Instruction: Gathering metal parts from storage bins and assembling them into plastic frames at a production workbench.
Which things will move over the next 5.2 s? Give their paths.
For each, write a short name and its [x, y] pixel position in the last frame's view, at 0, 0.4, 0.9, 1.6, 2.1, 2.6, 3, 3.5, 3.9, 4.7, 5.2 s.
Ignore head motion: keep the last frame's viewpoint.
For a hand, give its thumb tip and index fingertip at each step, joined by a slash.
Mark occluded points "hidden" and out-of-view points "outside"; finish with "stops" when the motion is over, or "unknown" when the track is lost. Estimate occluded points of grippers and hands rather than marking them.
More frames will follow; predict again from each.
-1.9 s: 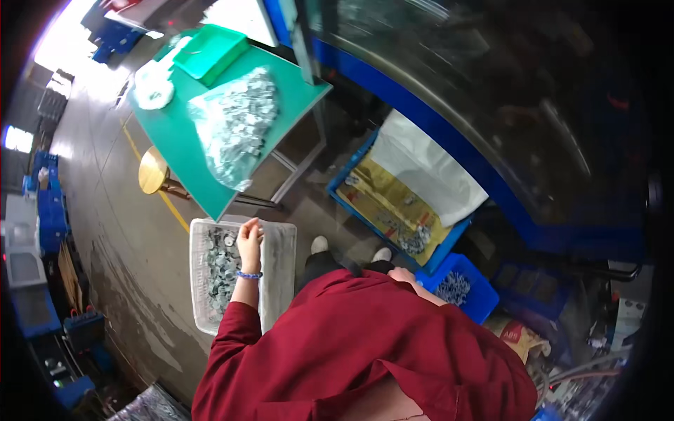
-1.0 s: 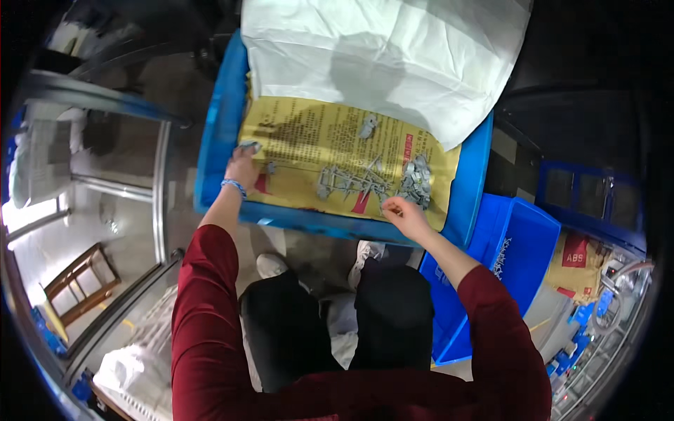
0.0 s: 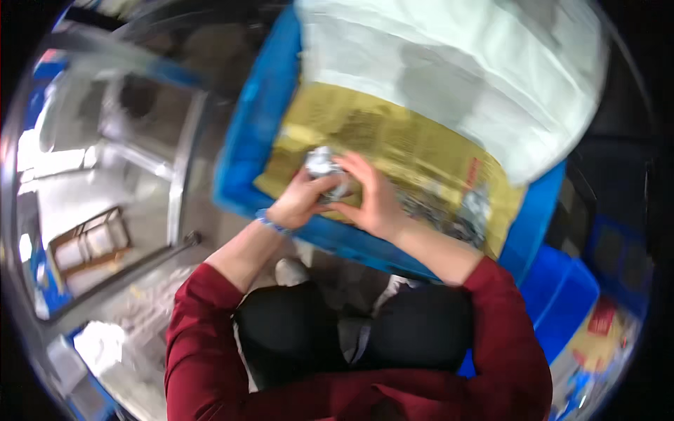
grey plastic housing: [320, 163] [76, 359] hidden hidden hidden hidden hidden hidden hidden hidden hidden
grey plastic housing: [337, 187] [96, 352] hidden hidden hidden hidden hidden hidden hidden hidden hidden
handful of grey ring-shaped parts: hidden hidden hidden [482, 204] [486, 207] [460, 261] [477, 283] [484, 281] stops
grey plastic sprue: [394, 195] [394, 195] [394, 195] [394, 195] [396, 205] [375, 174] [425, 144] [551, 354] hidden hidden hidden
grey plastic sprue: hidden hidden hidden hidden hidden [387, 199] [387, 199] [387, 199] [387, 199] [376, 182] [424, 192]
left hand: [337, 177]/[338, 163] [92, 369]/[71, 338] [99, 398]/[82, 394] [361, 200]/[364, 188] [383, 204]/[398, 192] [380, 168]/[375, 179] [398, 122]/[406, 131] [468, 194]/[465, 174] [333, 197]/[332, 194] [377, 195]/[371, 197] [417, 193]/[418, 187]
right hand: [336, 207]/[342, 161] [427, 177]/[419, 173] [403, 207]/[400, 204] [473, 205]/[489, 190] [484, 206]/[494, 199] [458, 256]/[466, 240] [456, 269]/[474, 252] [472, 273]/[490, 256] [469, 285]/[485, 263] [470, 282]/[487, 263] [466, 279]/[485, 260]

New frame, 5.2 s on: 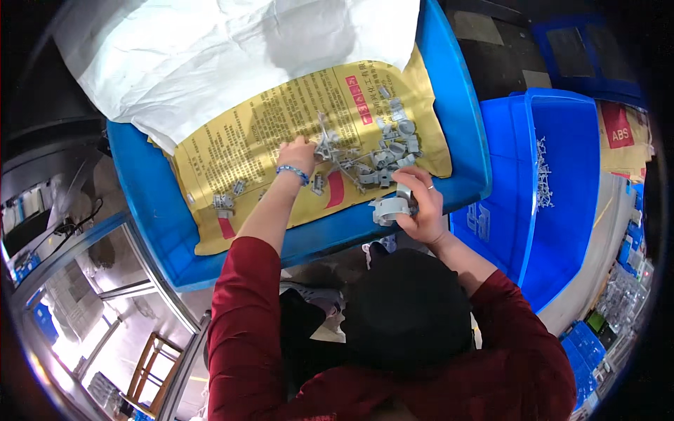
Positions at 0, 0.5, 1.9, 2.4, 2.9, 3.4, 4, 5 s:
grey plastic sprue: [321, 149] [434, 76] hidden hidden hidden hidden hidden hidden
grey plastic sprue: hidden hidden [290, 178] [335, 144] [238, 90] [566, 222] hidden hidden
left hand: [314, 157]/[313, 151] [417, 109]/[436, 89] [291, 171]/[296, 167] [324, 165]/[326, 159] [249, 96]/[248, 101] [329, 110]/[344, 90] [358, 176]/[363, 159] [378, 173]/[388, 157]
right hand: [398, 208]/[398, 177] [393, 214]/[396, 179] [391, 212]/[395, 178] [388, 212]/[394, 178] [382, 213]/[387, 178] [390, 215]/[393, 177] [393, 218]/[394, 181] [397, 214]/[395, 180]

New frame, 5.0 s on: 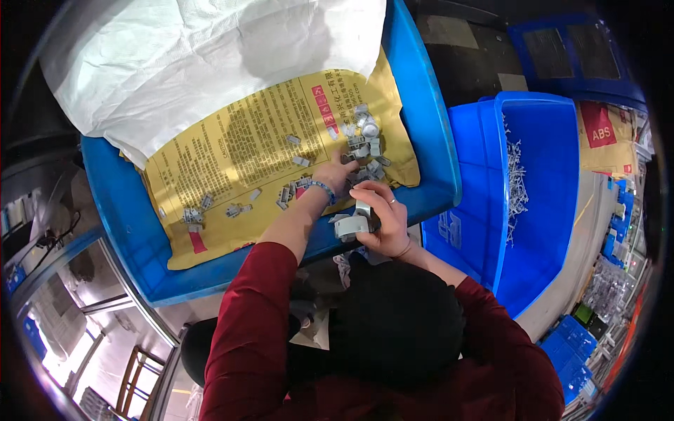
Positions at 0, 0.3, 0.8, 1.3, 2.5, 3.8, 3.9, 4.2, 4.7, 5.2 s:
handful of grey ring-shaped parts: [353, 223] [381, 168] [380, 185] hidden outside hidden hidden hidden hidden hidden
bunch of grey plastic housings: [361, 163] [348, 174] [281, 203] hidden hidden hidden hidden hidden hidden hidden
round grey plastic housing: hidden hidden hidden hidden hidden [257, 246] [257, 249] [246, 243] [163, 276] [167, 276]
left hand: [346, 184]/[356, 168] [340, 187]/[343, 175] [294, 199]/[303, 174] outside/[94, 418] outside [233, 210]/[266, 212] [234, 215]/[266, 219] [226, 216]/[259, 227] [160, 263]/[158, 255] [164, 266]/[164, 257]
right hand: [360, 228]/[356, 193] [392, 170]/[377, 149] [381, 185]/[370, 173] [373, 170]/[366, 150] unknown

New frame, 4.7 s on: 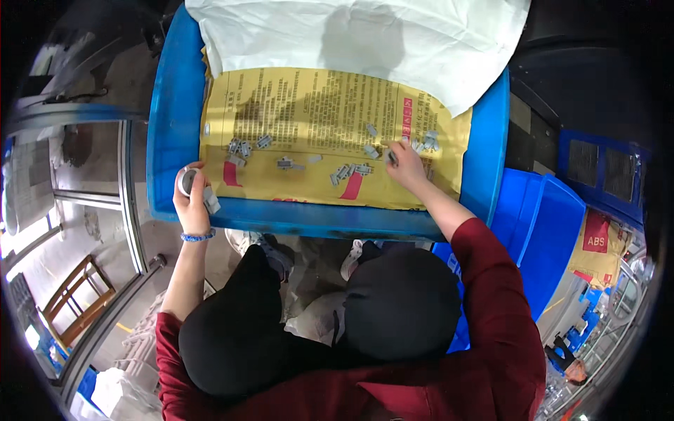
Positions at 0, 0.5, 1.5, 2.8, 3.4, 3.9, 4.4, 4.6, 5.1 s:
handful of small grey clips: [349, 173] [344, 174] [268, 160] outside hidden hidden hidden hidden hidden
left hand: [201, 171]/[201, 163] [207, 176]/[208, 167] [217, 178]/[215, 171] unknown
right hand: [390, 165]/[389, 146] [358, 181]/[348, 167] [278, 169]/[276, 165] [229, 364]/[196, 322] unknown

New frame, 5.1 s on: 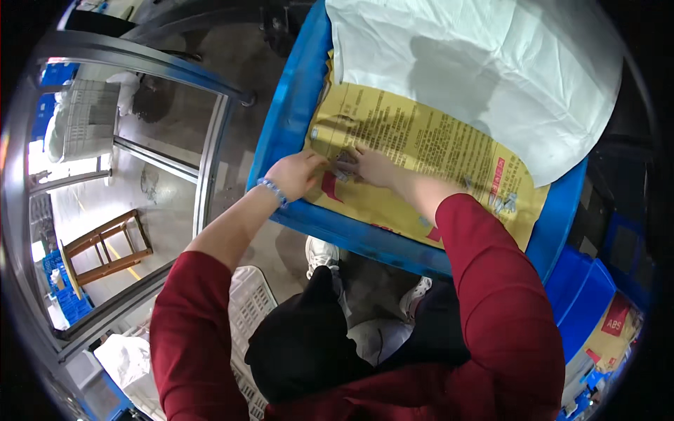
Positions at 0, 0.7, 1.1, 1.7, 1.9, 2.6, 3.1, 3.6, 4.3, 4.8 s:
handful of small grey clips: [343, 164] [333, 171] [320, 159] hidden hidden hidden hidden hidden hidden hidden
handful of flat grey tabs: hidden hidden hidden hidden hidden hidden hidden [326, 191] [393, 201] [378, 209]
left hand: [312, 184]/[322, 164] [325, 169]/[327, 167] [305, 142]/[322, 136] unknown
right hand: [360, 181]/[335, 165] [353, 179]/[337, 171] [337, 176]/[313, 155] [373, 348]/[351, 344] [396, 349]/[378, 346] [357, 184]/[350, 176] [338, 143]/[336, 146] [411, 197]/[407, 184] [411, 204]/[411, 199] [446, 215]/[440, 207]

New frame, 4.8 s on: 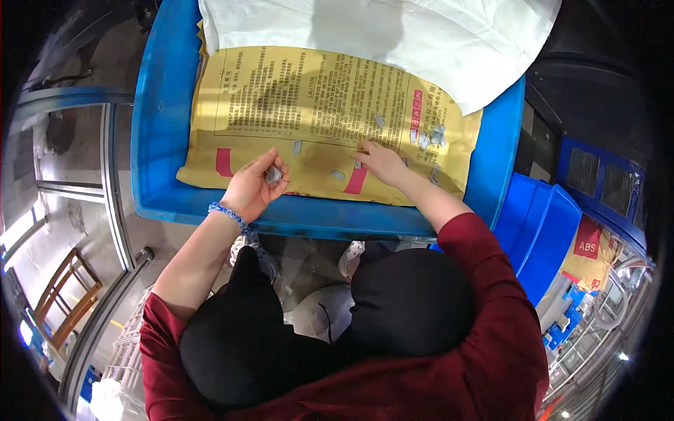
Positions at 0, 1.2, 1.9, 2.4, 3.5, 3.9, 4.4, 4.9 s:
handful of flat grey tabs: [274, 175] [277, 183] [279, 182] [279, 181] [302, 182] [298, 182] [296, 181] [304, 180]
left hand: [269, 153]/[278, 162] [282, 159]/[287, 167] [284, 158]/[291, 166] [283, 159]/[290, 166] [299, 158]/[314, 164] [299, 159]/[312, 165] [296, 159]/[310, 163] [307, 157]/[319, 163]
right hand: [365, 163]/[356, 155] [414, 164]/[419, 158] [398, 165]/[406, 162] [417, 151]/[423, 145] [432, 153]/[432, 146] [407, 150]/[403, 146] [437, 160]/[437, 158] [423, 174]/[427, 167]

